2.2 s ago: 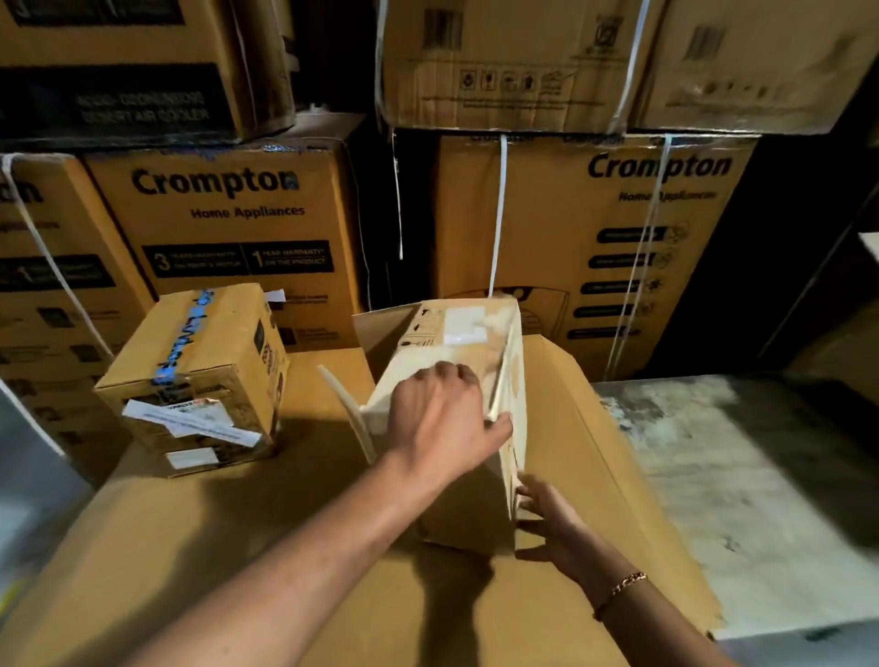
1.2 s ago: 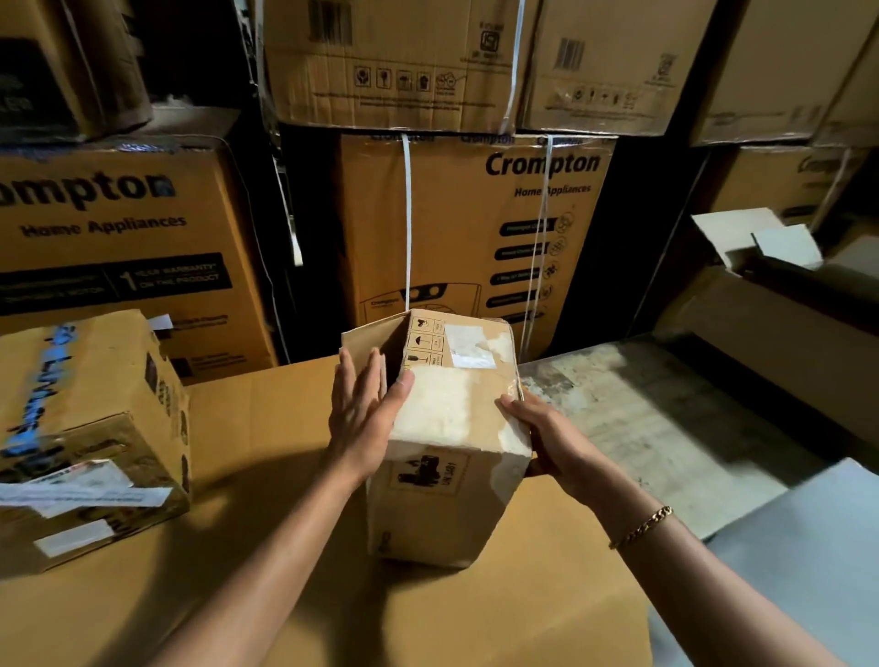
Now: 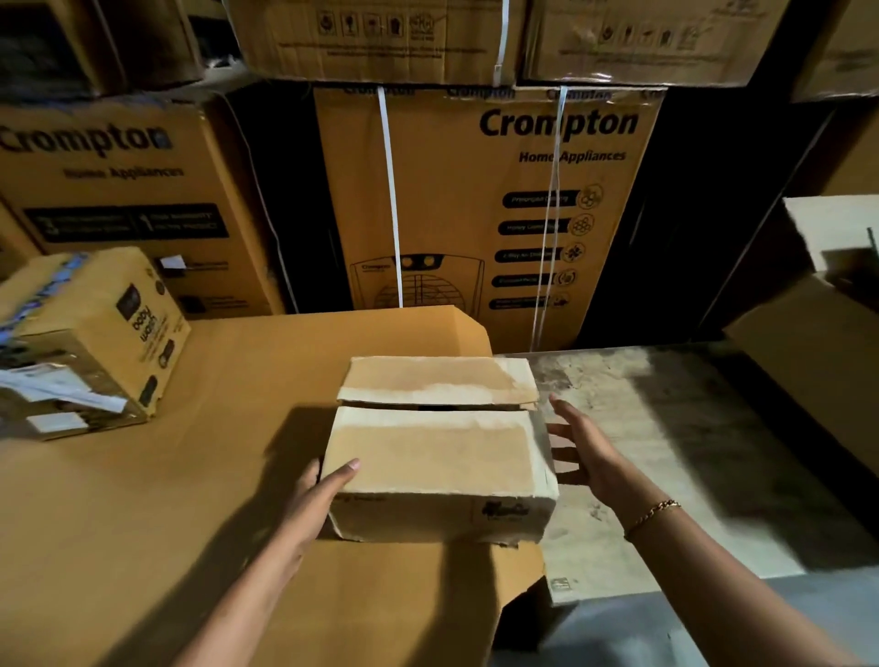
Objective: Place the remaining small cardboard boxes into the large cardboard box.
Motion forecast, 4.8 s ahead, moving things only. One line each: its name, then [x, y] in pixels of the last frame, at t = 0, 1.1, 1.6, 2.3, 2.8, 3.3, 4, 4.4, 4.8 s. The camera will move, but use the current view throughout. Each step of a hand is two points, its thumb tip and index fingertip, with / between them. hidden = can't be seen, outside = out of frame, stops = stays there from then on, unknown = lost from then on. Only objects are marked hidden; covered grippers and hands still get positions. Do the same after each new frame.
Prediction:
small pale cardboard box with torn tape marks: [439, 451] [629, 365] outside outside outside outside outside outside outside
left hand: [354, 455]/[330, 450] [547, 318]/[530, 328] outside outside outside outside outside outside outside
right hand: [553, 393]/[546, 408] [768, 363]/[753, 359] outside outside outside outside outside outside outside

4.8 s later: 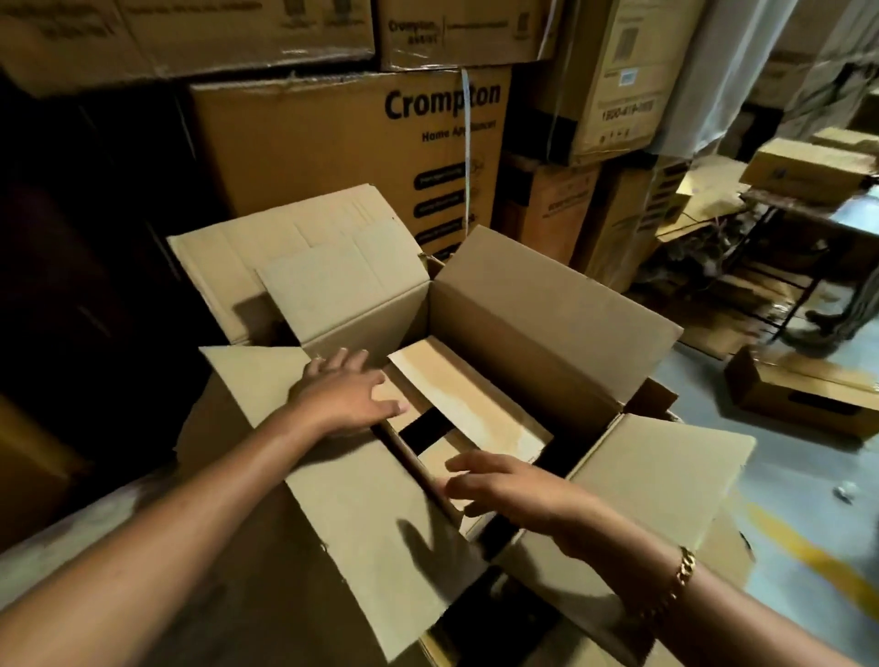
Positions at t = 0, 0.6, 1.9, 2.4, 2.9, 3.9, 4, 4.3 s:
small pale cardboard box with torn tape marks: [453, 426] [455, 449] [479, 421] [494, 414] [481, 418] [483, 427] [481, 424] [485, 419]
left hand: [408, 400]/[388, 377] [431, 470]/[398, 433] [416, 447]/[378, 427] [421, 452]/[380, 430] [420, 462]/[405, 452] [540, 491]/[438, 458] [550, 493]/[441, 455] [534, 493]/[447, 468]
right hand: [433, 483]/[438, 474] [492, 481]/[474, 461] [487, 386]/[471, 363] [517, 363]/[488, 335] [523, 406]/[507, 402] [439, 436]/[443, 402] [441, 427]/[443, 387] [459, 416]/[443, 362]

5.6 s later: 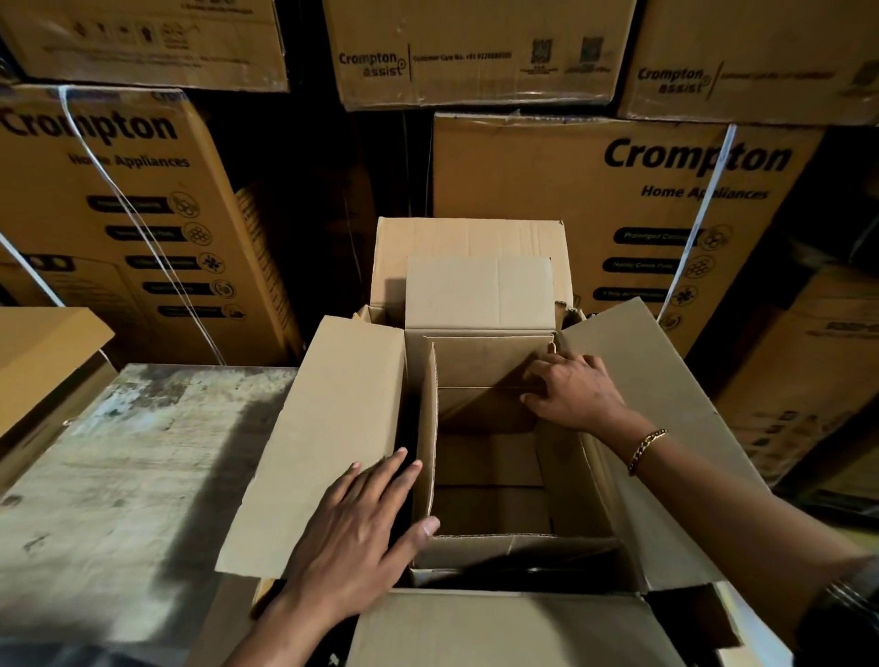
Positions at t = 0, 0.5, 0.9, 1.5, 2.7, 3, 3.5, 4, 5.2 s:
left hand: [431, 519]/[421, 455] [431, 490]/[410, 423] [290, 422]/[272, 348] outside outside outside outside outside outside
right hand: [522, 395]/[527, 373] [530, 406]/[540, 354] [447, 374]/[474, 309] outside outside outside outside outside outside

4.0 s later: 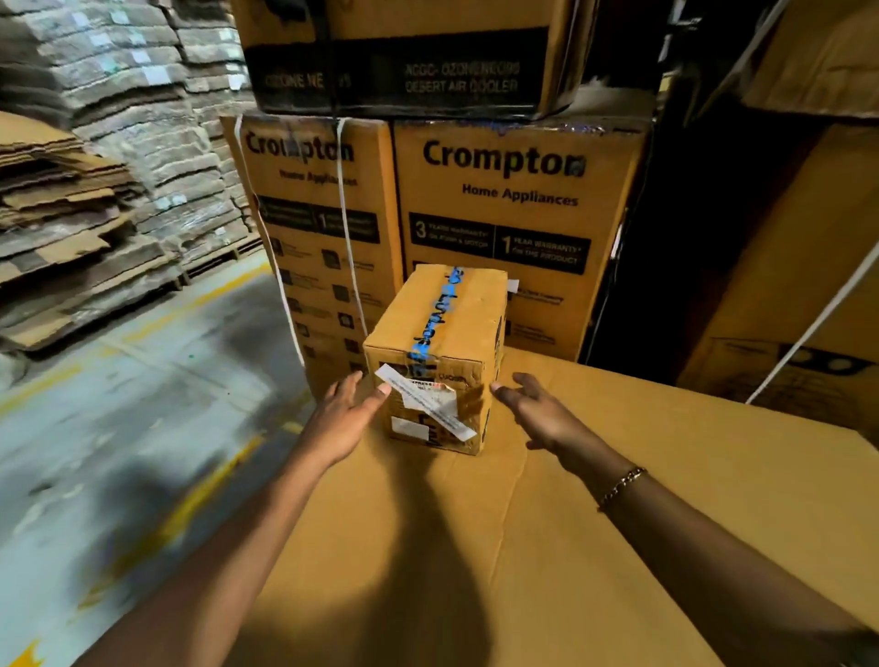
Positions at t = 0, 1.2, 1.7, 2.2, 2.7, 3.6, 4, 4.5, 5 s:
small brown baby wash box with blue tape: [439, 358] [582, 470] [637, 510] [684, 499] [781, 589] [769, 572] outside hidden hidden
left hand: [389, 380]/[360, 369] [612, 519]/[591, 479] [582, 519]/[540, 517] [784, 599]/[702, 476] outside/[841, 567] [768, 424]/[731, 447] outside unknown
right hand: [492, 377]/[511, 369] [754, 614]/[723, 599] [856, 619]/[806, 603] outside outside outside outside unknown

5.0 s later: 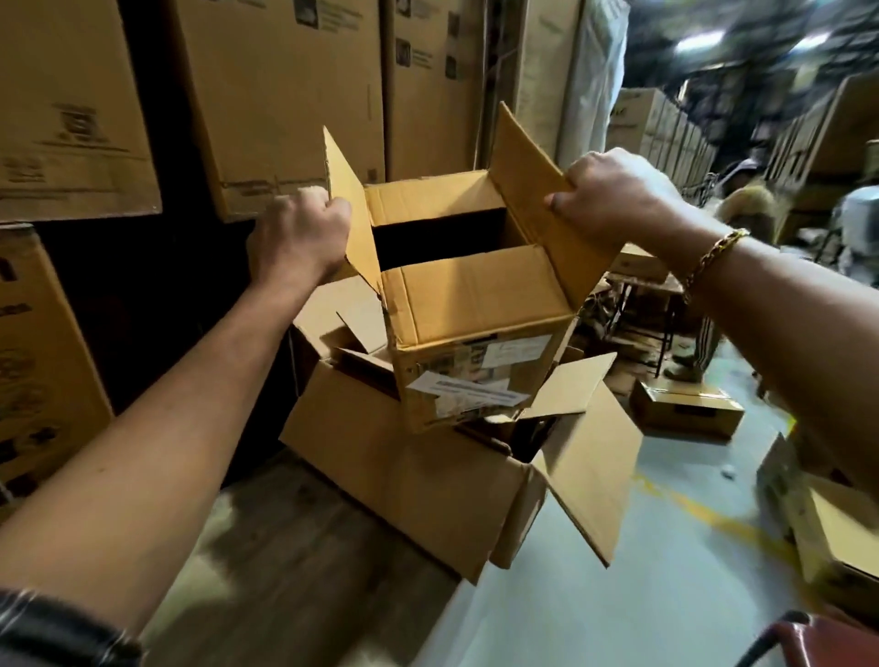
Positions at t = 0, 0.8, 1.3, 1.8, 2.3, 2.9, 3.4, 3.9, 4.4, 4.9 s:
small brown baby wash box with blue tape: [467, 303] [533, 252] [525, 272] [528, 292] [529, 293] [505, 308] [498, 299] stops
left hand: [332, 197]/[329, 227] [474, 185]/[475, 207] [467, 200]/[474, 214] [467, 217]/[475, 227] [473, 223]/[480, 232] [433, 242]/[429, 249] [429, 238]/[426, 248] [429, 248]/[426, 265] [425, 246]/[423, 251] [428, 252]/[417, 256]
right hand: [542, 192]/[567, 193] [564, 189]/[569, 191] [543, 197]/[541, 196] [529, 213]/[526, 216] [527, 222]/[523, 221] [503, 226]/[506, 225] [503, 227]/[506, 229] [500, 235]/[510, 237] [503, 227]/[507, 230] [506, 231]/[507, 234]

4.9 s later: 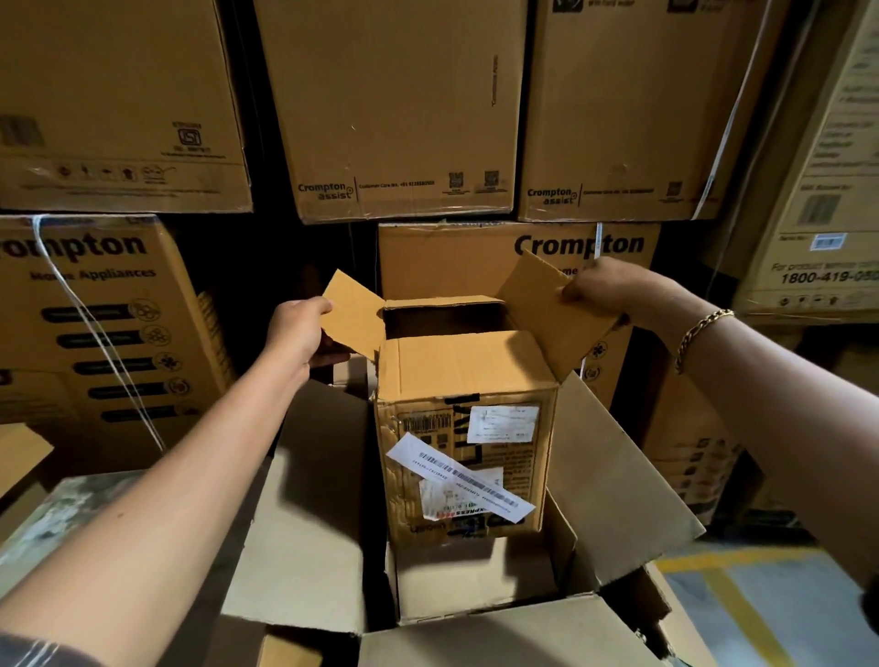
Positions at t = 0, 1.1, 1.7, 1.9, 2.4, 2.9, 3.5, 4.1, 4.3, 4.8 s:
small pale cardboard box with torn tape marks: [475, 571] [475, 571] [447, 580] [450, 578] [462, 580] [486, 585] stops
small brown baby wash box with blue tape: [464, 419] [474, 468] [461, 417] [460, 419] [457, 422] [464, 473] [467, 484] [459, 495] stops
left hand: [329, 301]/[331, 303] [394, 387]/[386, 403] [367, 338]/[368, 349] [371, 336]/[365, 348] [363, 348]/[363, 363] [385, 419]/[377, 444] [404, 463]/[390, 498] [380, 481]/[366, 487] [382, 478]/[368, 481] [386, 508]/[377, 471]
right hand: [557, 290]/[571, 295] [562, 317]/[578, 329] [454, 582]/[460, 561] [464, 559]/[467, 541] [487, 571]/[510, 577] [564, 518]/[569, 525] [555, 461]/[543, 447] [543, 496]/[535, 493] [559, 490]/[561, 484] [496, 483]/[524, 510]

